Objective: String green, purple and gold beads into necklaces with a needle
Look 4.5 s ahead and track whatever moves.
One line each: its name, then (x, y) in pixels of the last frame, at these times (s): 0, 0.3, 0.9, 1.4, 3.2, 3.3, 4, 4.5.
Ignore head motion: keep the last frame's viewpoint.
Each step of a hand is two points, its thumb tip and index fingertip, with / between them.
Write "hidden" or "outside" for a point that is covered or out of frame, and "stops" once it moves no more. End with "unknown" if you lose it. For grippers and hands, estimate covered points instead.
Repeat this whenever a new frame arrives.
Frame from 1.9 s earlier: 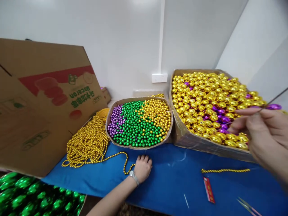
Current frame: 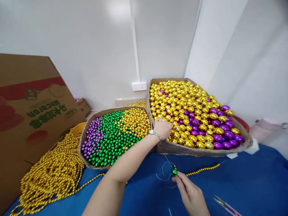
long beading needle: (170, 164) (171, 164) (153, 167) (153, 173) hidden (142, 174) (144, 177) (154, 180)
small green bead: (175, 172) (176, 172) (162, 176) (159, 179) hidden (151, 182) (152, 185) (160, 183)
large gold bead: hidden (170, 125) (139, 154) (143, 164) hidden (145, 176) (146, 178) (156, 183)
small purple bead: hidden hidden hidden hidden (101, 141) (117, 152) (132, 164) (153, 181)
left hand: (170, 129)/(170, 127) (170, 128)/(171, 125) (137, 152)/(139, 147) (144, 166)/(143, 157) (101, 145)/(102, 142) (114, 151)/(118, 149) (130, 162)/(132, 161) (148, 178)/(151, 176)
right hand: (178, 179)/(173, 173) (178, 178)/(173, 173) (167, 184)/(162, 178) (164, 184)/(159, 180) unknown

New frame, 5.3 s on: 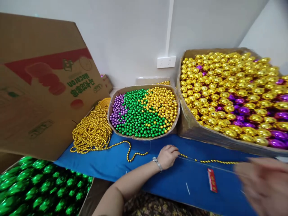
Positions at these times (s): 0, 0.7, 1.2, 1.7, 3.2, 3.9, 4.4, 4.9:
long beading needle: hidden hidden hidden (142, 172) (212, 144) hidden hidden (146, 173)
left hand: (179, 156)/(181, 154) (57, 190)/(55, 188) (68, 186)/(63, 181) (115, 171)/(112, 153) outside (77, 133)/(71, 130) (73, 179)/(70, 178) (110, 148)/(118, 142)

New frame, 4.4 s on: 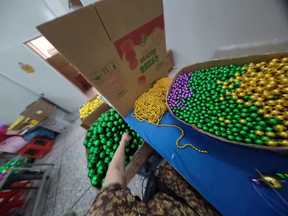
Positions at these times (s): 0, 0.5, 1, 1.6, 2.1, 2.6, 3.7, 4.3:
long beading needle: hidden (208, 170) (240, 181) (247, 187) (249, 186) (247, 184) (272, 186) (261, 198)
large green bead: hidden (176, 131) (209, 143) (236, 169) (238, 170) (249, 178) (272, 192) (256, 196)
small gold bead: hidden hidden hidden hidden hidden hidden (250, 148) (247, 184)
left hand: (131, 133)/(129, 131) (169, 124)/(175, 122) (209, 134)/(214, 134) (241, 172)/(238, 155) (246, 177)/(242, 157) (259, 189)/(262, 163) (261, 147)/(259, 146) (269, 185)/(267, 185)

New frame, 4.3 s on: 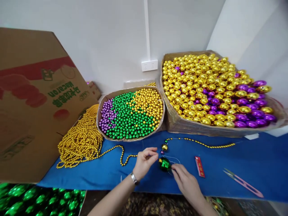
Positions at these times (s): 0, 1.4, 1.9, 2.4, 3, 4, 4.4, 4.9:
long beading needle: (165, 164) (250, 146) (237, 149) (226, 151) (170, 149) (167, 155) (166, 158) (167, 158)
large green bead: (165, 164) (156, 147) stops
small gold bead: (160, 161) (163, 154) stops
large purple bead: hidden hidden hidden hidden (148, 127) (149, 145) (154, 149) (155, 150)
left hand: (159, 156)/(160, 156) (214, 112)/(218, 111) (245, 117)/(250, 114) (214, 100)/(220, 97) (149, 130)/(149, 123) (149, 144)/(150, 138) (159, 153)/(157, 144) (160, 154)/(157, 145)
right hand: (175, 169)/(171, 166) (246, 166)/(231, 160) unknown

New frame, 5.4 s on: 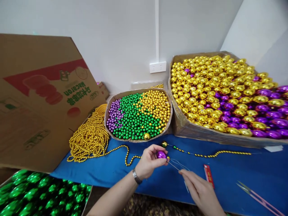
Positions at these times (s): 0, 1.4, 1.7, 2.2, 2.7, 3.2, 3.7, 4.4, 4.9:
long beading needle: (172, 165) (166, 158) (167, 159) (167, 159) (167, 160) (169, 159) (168, 159) (169, 158) (170, 158)
large purple bead: (162, 156) (172, 164) (173, 165) (174, 166) (173, 166) (174, 165) (173, 165) (174, 164) (176, 164)
large gold bead: (147, 136) (147, 136) (147, 136) (147, 136) (147, 136) (148, 136) (155, 144) (156, 144) (154, 148)
small green bead: hidden (152, 146) (154, 148) (154, 147) (156, 150) (168, 158) (167, 158) (167, 157) (169, 158)
left hand: (167, 160)/(164, 150) (152, 144)/(154, 143) (153, 146)/(155, 144) (153, 145)/(155, 144) (155, 148)/(157, 147) (153, 139)/(151, 132) (152, 141)/(154, 140) (154, 143)/(154, 140) (156, 150)/(155, 143)

